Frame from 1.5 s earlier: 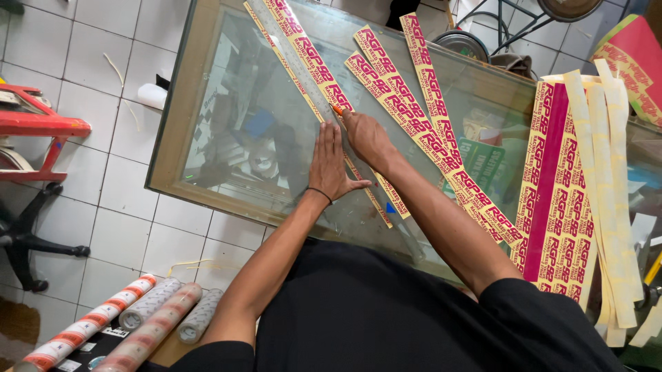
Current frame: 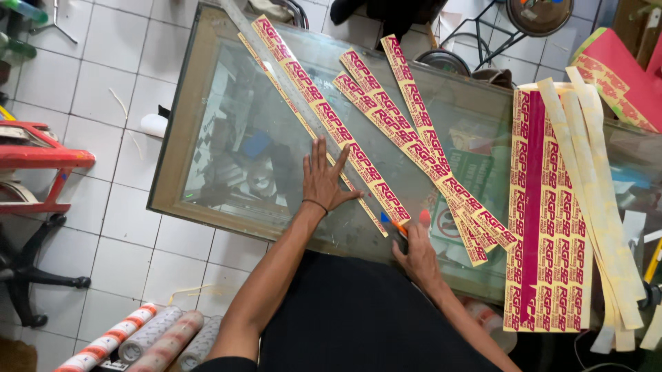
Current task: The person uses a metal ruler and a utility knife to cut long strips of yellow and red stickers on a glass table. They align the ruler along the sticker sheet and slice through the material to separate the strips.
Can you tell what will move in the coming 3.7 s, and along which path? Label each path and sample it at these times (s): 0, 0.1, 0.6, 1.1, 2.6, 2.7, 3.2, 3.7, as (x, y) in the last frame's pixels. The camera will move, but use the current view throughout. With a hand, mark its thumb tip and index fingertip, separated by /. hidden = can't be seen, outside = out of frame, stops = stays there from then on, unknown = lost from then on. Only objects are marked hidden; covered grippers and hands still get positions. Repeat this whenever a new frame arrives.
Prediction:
orange utility knife: (400, 230) (398, 231) (401, 203) (394, 209) (395, 207) (390, 210) (374, 219) (421, 252)
long metal ruler: (305, 111) (307, 111) (307, 112) (300, 107) (299, 92) stops
yellow and red sticker strip: (331, 121) (331, 121) (336, 125) (340, 120) (350, 122) (346, 122) (316, 146) (360, 197)
yellow and red sticker strip: (313, 134) (314, 136) (310, 131) (319, 129) (286, 168) (289, 161) (304, 157) (330, 164)
left hand: (365, 199)/(347, 144) (365, 201)/(343, 147) (367, 214)/(331, 159) (360, 203)/(341, 162) (346, 209)/(302, 184) (346, 209)/(306, 174) (354, 208)/(331, 186) (338, 169)/(335, 162)
right hand: (393, 242)/(402, 228) (393, 243)/(400, 228) (390, 214)/(399, 201) (390, 219)/(398, 200) (378, 220)/(391, 203) (374, 221)/(386, 201) (358, 233)/(367, 205) (404, 274)/(405, 238)

